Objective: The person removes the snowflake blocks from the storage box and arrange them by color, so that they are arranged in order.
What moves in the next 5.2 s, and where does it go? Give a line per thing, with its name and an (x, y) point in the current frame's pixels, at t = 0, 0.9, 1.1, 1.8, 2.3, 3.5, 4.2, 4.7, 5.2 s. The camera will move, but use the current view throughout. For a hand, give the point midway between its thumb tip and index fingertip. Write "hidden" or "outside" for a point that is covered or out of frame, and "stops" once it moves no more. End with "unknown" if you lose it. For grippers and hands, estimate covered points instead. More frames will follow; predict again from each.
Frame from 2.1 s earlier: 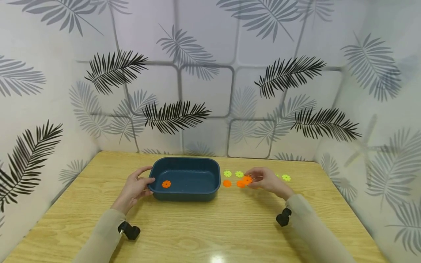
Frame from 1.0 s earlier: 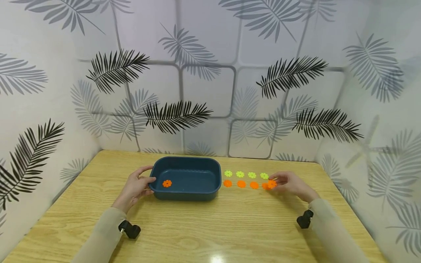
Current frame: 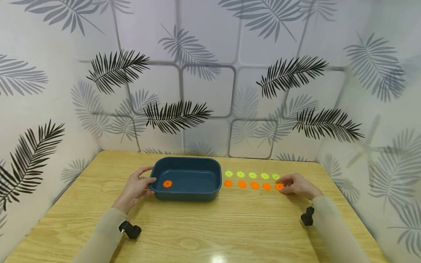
right hand: (273, 182) (273, 182) (273, 181) (261, 174) (245, 173) (214, 171) (209, 169) (189, 173) (175, 174)

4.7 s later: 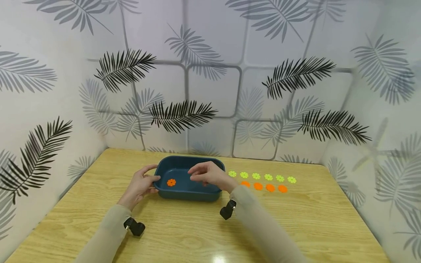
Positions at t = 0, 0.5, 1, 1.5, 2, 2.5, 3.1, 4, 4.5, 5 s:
orange snowflake block: (172, 183) (172, 183) (172, 183) (172, 183) (172, 186) (175, 187) (176, 186) (174, 181) (178, 179) (187, 179)
right hand: (193, 172) (179, 173) (172, 173) (174, 179) (175, 182) (180, 182) (180, 181) (175, 175) (180, 175) (189, 177)

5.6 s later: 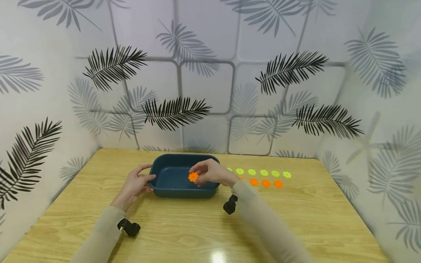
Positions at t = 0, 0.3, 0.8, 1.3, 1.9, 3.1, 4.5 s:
orange snowflake block: (193, 177) (200, 175) (215, 173) (234, 175) (248, 180) (280, 183) (291, 185)
right hand: (196, 173) (201, 171) (215, 170) (232, 171) (245, 176) (275, 179) (284, 181)

